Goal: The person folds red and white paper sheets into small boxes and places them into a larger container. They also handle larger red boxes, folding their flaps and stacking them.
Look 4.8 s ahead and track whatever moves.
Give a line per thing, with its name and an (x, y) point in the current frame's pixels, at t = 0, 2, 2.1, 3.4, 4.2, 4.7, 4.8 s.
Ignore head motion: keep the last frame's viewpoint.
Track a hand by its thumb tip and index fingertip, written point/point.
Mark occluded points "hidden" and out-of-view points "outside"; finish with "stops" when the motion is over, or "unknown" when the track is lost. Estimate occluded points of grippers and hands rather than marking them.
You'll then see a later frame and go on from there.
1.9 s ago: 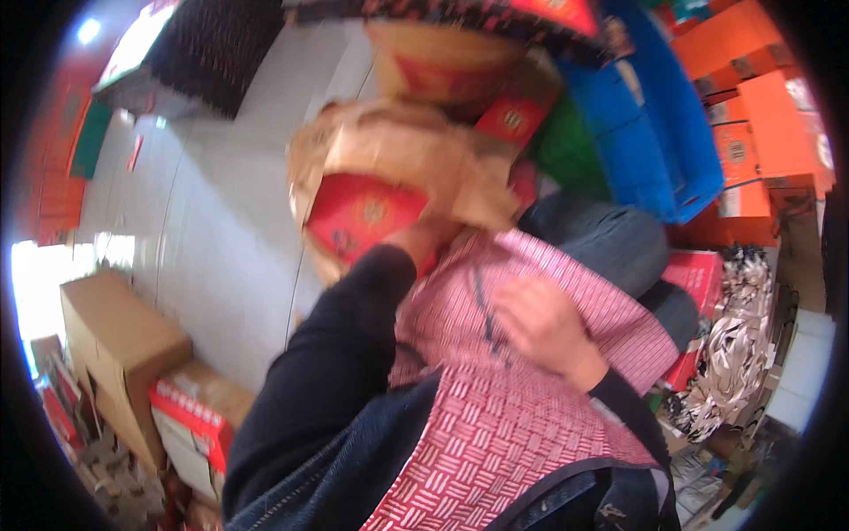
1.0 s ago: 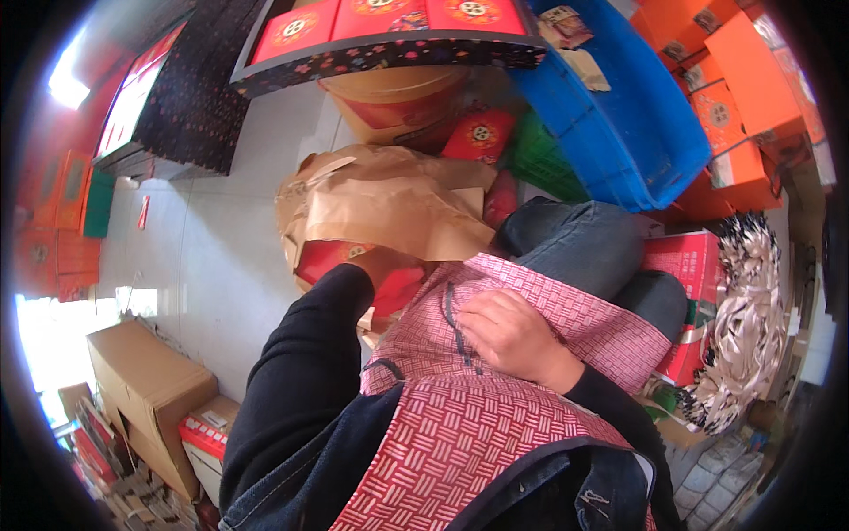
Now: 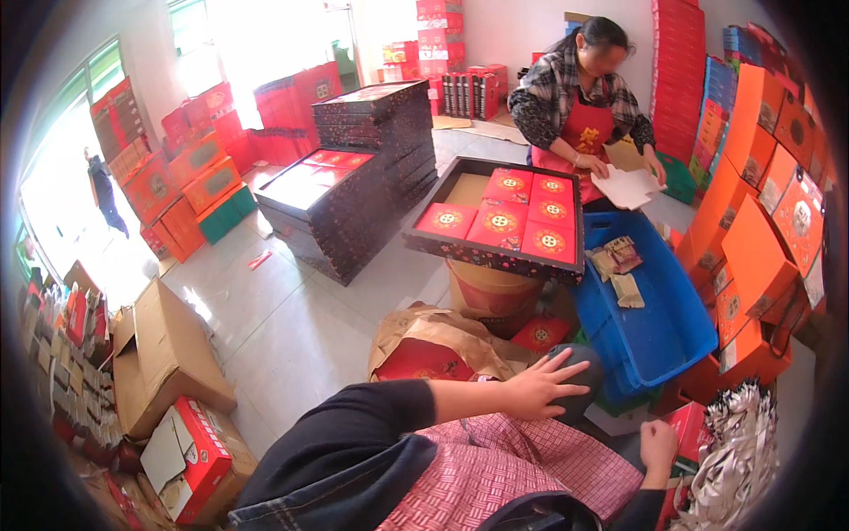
left hand: (559, 407)/(585, 387) (565, 423)/(580, 419) (567, 423)/(581, 420) unknown
right hand: (645, 426)/(648, 430) (563, 477)/(578, 459) (565, 477)/(579, 459) (653, 516)/(641, 526) outside/(689, 526) (730, 346)/(719, 343) (715, 350)/(705, 348)

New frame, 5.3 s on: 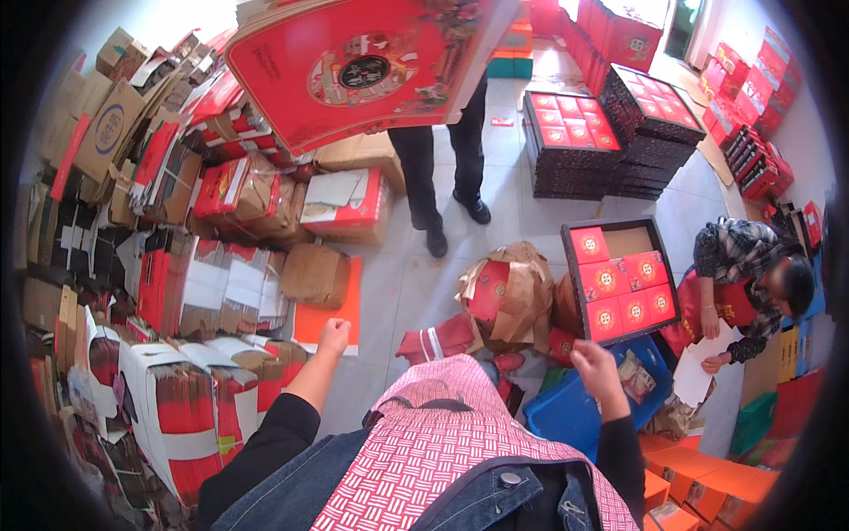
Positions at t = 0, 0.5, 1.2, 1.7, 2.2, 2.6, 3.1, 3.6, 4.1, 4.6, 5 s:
stack of flat red box blanks: (365, 69) (365, 69) (447, 234) (501, 292) (570, 364) (591, 367) (547, 367) (480, 422) (440, 420) (443, 404) (435, 430)
left hand: (347, 318)/(344, 320) (249, 196)/(259, 199) (327, 233)/(342, 242) (401, 347)/(397, 333) (479, 365)/(473, 353) (508, 342)/(505, 325) (489, 255)/(493, 253) (493, 305)/(502, 303) (496, 365)/(502, 357) (516, 398)/(515, 391) (523, 414)/(529, 410)
right hand: (575, 353)/(576, 345) (472, 169)/(448, 184) (519, 257)/(519, 249) (621, 322)/(622, 313) (687, 440)/(689, 428) (666, 494)/(672, 481) (563, 451)/(565, 450) (412, 488)/(418, 488) (340, 430)/(342, 426) (355, 409)/(360, 408) (357, 447)/(360, 439)

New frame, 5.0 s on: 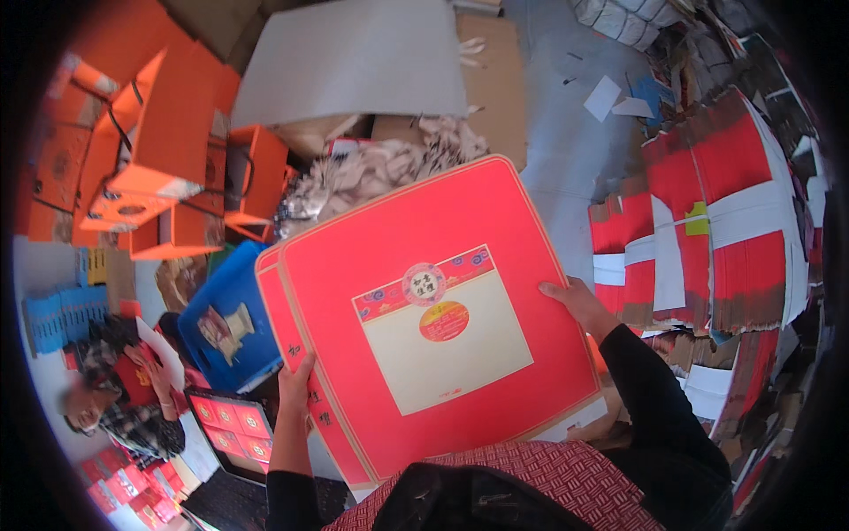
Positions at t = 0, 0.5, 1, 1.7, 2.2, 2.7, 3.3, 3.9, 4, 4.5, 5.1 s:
stack of flat red box blanks: (431, 319) (577, 200) (582, 121) (449, 82) (455, 85) (450, 88) (477, 45) outside stops
single red box blank with cream panel: hidden hidden hidden hidden hidden hidden (495, 41) outside (477, 0) (473, 10) outside
left hand: (311, 356)/(309, 349) (407, 307)/(398, 294) (498, 153)/(489, 165) (461, 149)/(454, 160) (464, 161)/(452, 165) (456, 172)/(451, 180) (455, 115)/(423, 125) (513, 107)/(506, 104) (508, 103)/(500, 99) (509, 133)/(503, 125) outside
right hand: (543, 286)/(540, 286) (696, 163)/(678, 156) (673, 103)/(665, 111) (472, 47)/(466, 31) (485, 36)/(480, 32) (481, 30)/(480, 31) outside outside outside outside outside

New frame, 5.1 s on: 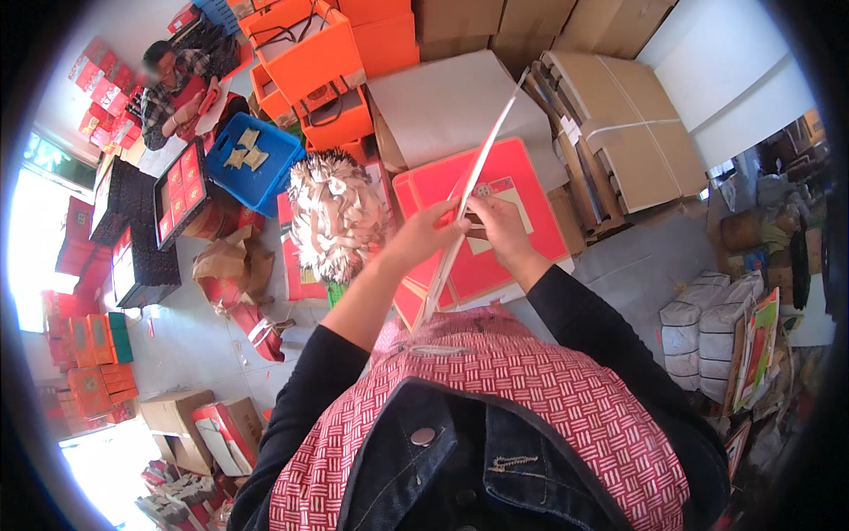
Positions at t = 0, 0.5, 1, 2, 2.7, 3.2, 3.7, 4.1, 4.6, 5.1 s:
single red box blank with cream panel: (467, 199) (455, 203) (456, 197) (461, 207) (479, 185) (472, 202) (492, 205) (487, 199) (498, 202) (509, 219)
left hand: (461, 218)/(460, 203) (447, 212)/(453, 206) (447, 217)/(441, 208) (416, 221)/(415, 199) (457, 214)/(438, 207) (499, 217)/(504, 208) (528, 213)/(527, 207) (387, 218)/(393, 213) (353, 164)/(385, 159) (365, 202)/(386, 197)
right hand: (471, 199)/(460, 202) (452, 205)/(449, 201) (450, 197)/(461, 195) (540, 172)/(557, 154) (558, 176)/(561, 182) (599, 231)/(615, 208) (587, 242)/(599, 238) (603, 232)/(606, 222) (596, 241)/(598, 221) (620, 244)/(610, 224)

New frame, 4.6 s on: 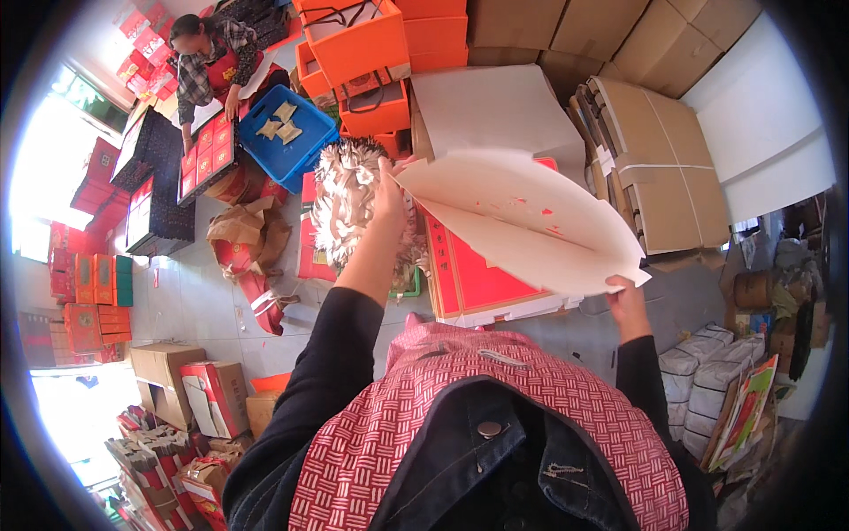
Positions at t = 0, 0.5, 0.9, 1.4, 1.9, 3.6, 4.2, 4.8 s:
single red box blank with cream panel: (520, 223) (528, 243) (535, 256) (530, 268) (541, 293) (518, 299) (542, 269) (513, 297)
left hand: (382, 160)/(415, 160) (387, 201)/(409, 199) (397, 262)/(417, 228) (405, 286)/(414, 262) (428, 292)/(424, 287) (414, 261)/(435, 261) (458, 270)/(458, 252) (488, 327)/(476, 304)
right hand: (610, 279)/(614, 259) (632, 287)/(626, 265) (639, 270)/(633, 244) (635, 283)/(630, 258) (681, 302)/(668, 274) (455, 307)/(444, 312) (485, 322)/(465, 311) (537, 334)/(511, 290)

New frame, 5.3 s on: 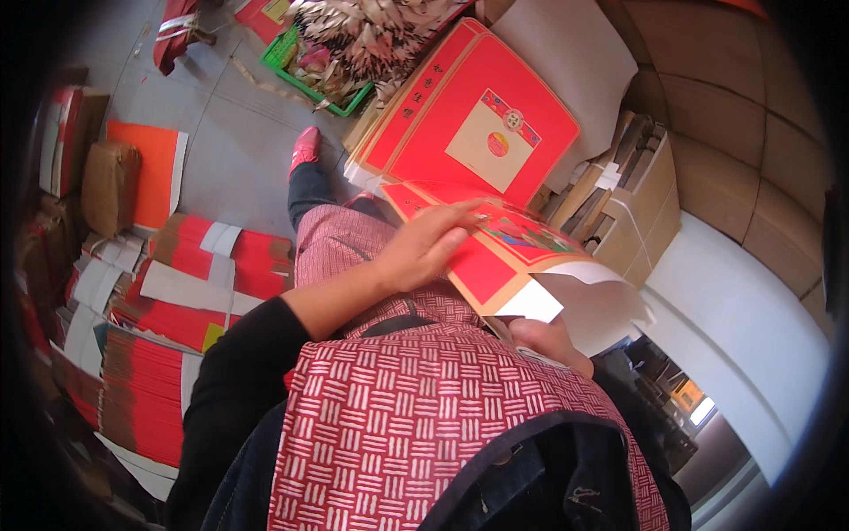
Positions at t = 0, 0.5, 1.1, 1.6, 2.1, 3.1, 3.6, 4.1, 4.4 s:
single red box blank with cream panel: (511, 252) (558, 225) (592, 213) (555, 187) (547, 232) (457, 116) (439, 115) (427, 104) (443, 101)
left hand: (464, 242)/(478, 216) (479, 293)/(510, 200) (451, 210)/(454, 146) (434, 146)/(417, 74) (434, 158)/(440, 109) (340, 40)/(308, 65) (314, 60)/(308, 79) (309, 69)/(303, 79) (317, 70)/(310, 69)
right hand: (507, 326)/(489, 282) (529, 324)/(480, 227) (683, 250)/(689, 240) (634, 243)/(642, 203) (621, 306)/(626, 268) (394, 199)/(410, 142) (466, 101)/(499, 77) (492, 64)/(493, 67) (509, 88)/(511, 73)

